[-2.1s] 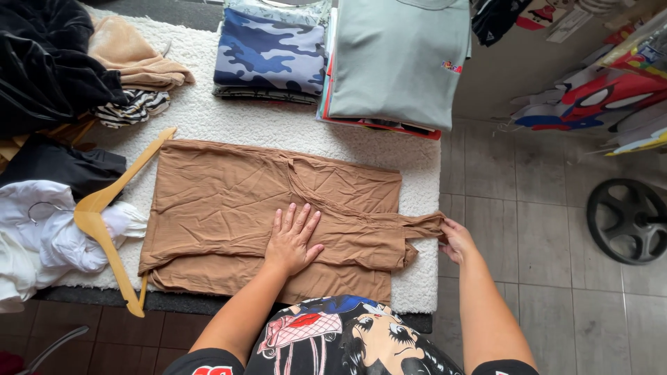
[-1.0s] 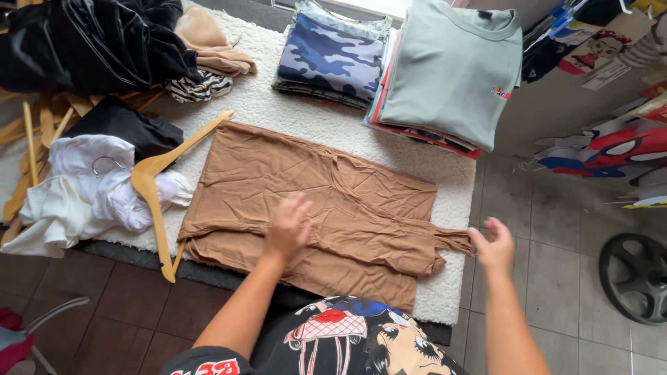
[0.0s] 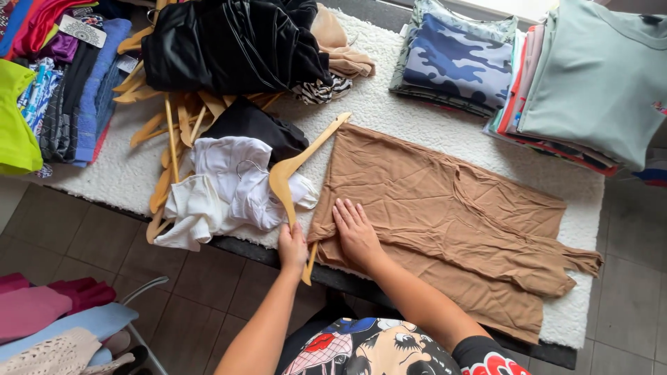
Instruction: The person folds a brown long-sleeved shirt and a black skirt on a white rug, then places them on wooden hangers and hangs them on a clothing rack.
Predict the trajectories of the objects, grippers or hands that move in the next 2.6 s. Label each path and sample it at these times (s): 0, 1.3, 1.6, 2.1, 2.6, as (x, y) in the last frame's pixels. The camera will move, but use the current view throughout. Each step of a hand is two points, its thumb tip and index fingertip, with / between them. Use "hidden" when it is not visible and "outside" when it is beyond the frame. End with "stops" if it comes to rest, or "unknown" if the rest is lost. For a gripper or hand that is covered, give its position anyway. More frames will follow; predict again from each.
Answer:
brown garment: (438, 229) (397, 229) (305, 323) outside outside
wooden hanger: (282, 177) (260, 194) outside outside outside
left hand: (294, 222)/(300, 233) (273, 353)/(273, 340) outside outside outside
right hand: (343, 230)/(332, 209) (424, 307)/(425, 264) (409, 356)/(388, 316) outside/(332, 366) outside/(281, 370)

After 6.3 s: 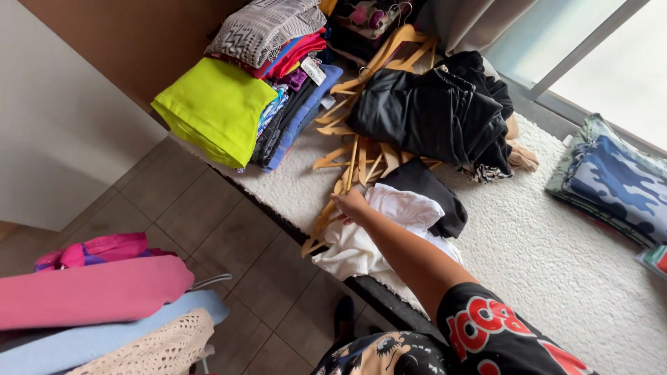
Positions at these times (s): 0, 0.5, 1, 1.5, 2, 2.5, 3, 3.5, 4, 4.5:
wooden hanger: (352, 167) (363, 183) (388, 154) (503, 168) (576, 305) (582, 315) (585, 283) (604, 290) stops
black skirt: (432, 193) (432, 193) (432, 193) (432, 193) (432, 193) (432, 193) (433, 196) (550, 193) (647, 332) outside
right hand: (332, 194)/(343, 196) (358, 191)/(360, 195) (422, 213)/(420, 217) (503, 257)/(495, 252) (632, 371)/(616, 363) outside outside/(663, 367) outside (571, 363)/(599, 327) outside

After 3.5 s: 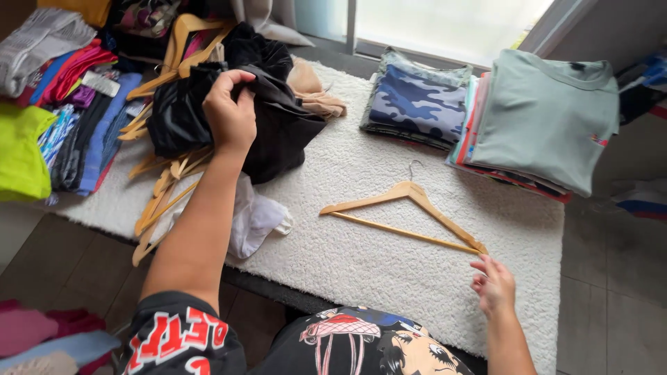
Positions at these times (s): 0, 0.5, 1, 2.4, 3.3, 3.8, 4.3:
black skirt: (276, 125) (383, 217) (412, 217) (408, 263) (368, 270) (425, 238) (406, 259)
left hand: (248, 91)/(253, 82) (345, 176)/(343, 167) (317, 185)/(310, 181) (407, 280)/(404, 252) (281, 202)/(285, 208) (272, 180)/(272, 184) (311, 286)/(315, 272)
right hand: (484, 256)/(480, 256) (373, 270)/(395, 231) (488, 233)/(486, 242) (389, 297)/(390, 290) (490, 238)/(485, 247) (660, 307)/(666, 309) (489, 350)/(480, 330)

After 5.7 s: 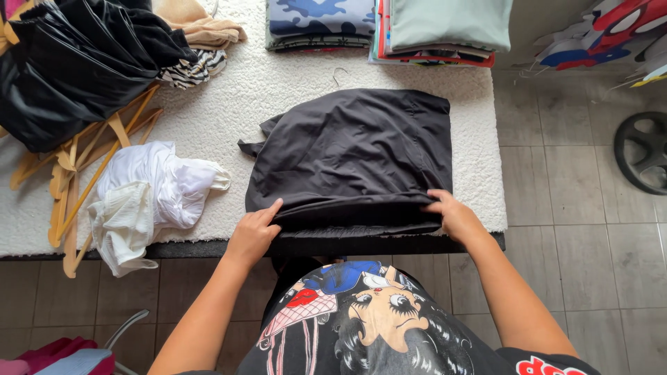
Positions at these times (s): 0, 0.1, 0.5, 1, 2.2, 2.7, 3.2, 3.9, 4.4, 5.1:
wooden hanger: (335, 127) (335, 127) (335, 127) (335, 127) (335, 127) (335, 127) (335, 127) (333, 97) (327, 90) (374, 17)
black skirt: (352, 167) (352, 165) (351, 161) (349, 273) outside (327, 290) (350, 222) (348, 197) (335, 193) (334, 194)
left hand: (275, 223)/(272, 230) (269, 228)/(267, 232) (266, 233)/(249, 231) (123, 298)/(116, 298) (122, 366)/(119, 368) (222, 282)/(198, 281) (241, 185)/(232, 176) (274, 166)/(266, 177) (264, 167)/(267, 161) (274, 188)/(275, 181)
right hand: (445, 220)/(428, 210) (445, 226)/(432, 224) (453, 228)/(464, 220) (579, 259)/(584, 278) outside/(480, 373) (462, 275)/(464, 276) (459, 176)/(472, 169) (400, 136)/(409, 134) (384, 127)/(384, 117) (333, 113)/(343, 109)

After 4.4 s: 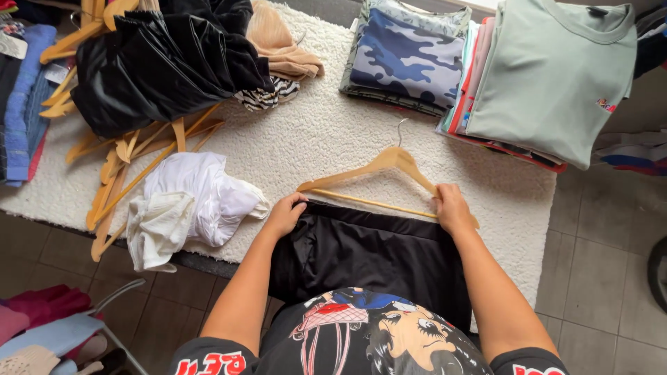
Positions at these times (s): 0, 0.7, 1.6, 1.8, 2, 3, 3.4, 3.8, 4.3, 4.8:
wooden hanger: (395, 161) (471, 128) (394, 181) (395, 204) (406, 202) (409, 205) (394, 214) (387, 213) stops
black skirt: (367, 252) (367, 256) (354, 265) (353, 263) (353, 263) (356, 260) (359, 259) stops
left hand: (305, 205)/(310, 200) (311, 232)/(314, 226) (300, 215)/(301, 208) (295, 211)/(295, 207) (299, 216)/(299, 210) (289, 197)/(289, 200) (303, 196)/(303, 199) (310, 215)/(299, 191) (318, 226)/(313, 211) (309, 241)/(306, 215)
right hand: (433, 198)/(436, 189) (393, 183)/(402, 180) (398, 248)/(398, 237) (420, 265)/(416, 256) (423, 263)/(428, 253) (419, 234)/(423, 230) (407, 240)/(416, 236) (404, 238)/(410, 229) (404, 234)/(409, 225) (430, 257)/(441, 252)

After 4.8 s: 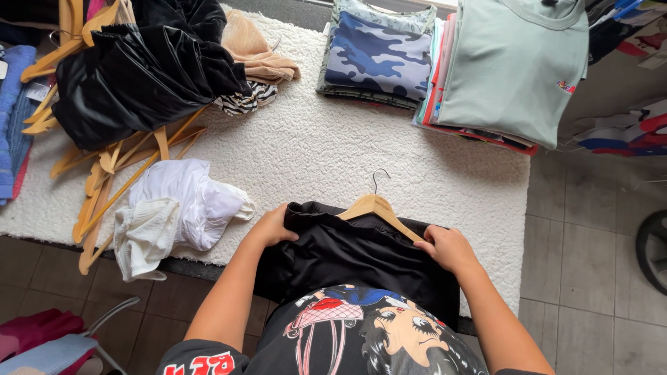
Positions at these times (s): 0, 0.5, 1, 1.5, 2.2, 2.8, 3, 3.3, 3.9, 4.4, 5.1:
wooden hanger: (372, 206) (372, 206) (381, 191) (398, 189) (365, 143) stops
black skirt: (352, 250) (355, 254) (356, 254) (355, 253) (355, 252) (360, 261) (360, 273) (367, 313) outside outside outside
left hand: (299, 239)/(294, 214) (301, 232)/(296, 214) (283, 211)/(279, 211) (273, 210)/(271, 213) (299, 216)/(287, 189) (282, 220)/(272, 215) (272, 233)/(253, 231) (258, 287)/(243, 288) (136, 362)/(89, 358) outside outside
right hand: (417, 245)/(427, 239) (412, 246)/(418, 236) (419, 229)/(424, 224) (428, 227)/(433, 223) (410, 172)/(418, 160) (446, 256)/(458, 254) (468, 267)/(478, 268) (501, 288)/(499, 283) outside outside outside

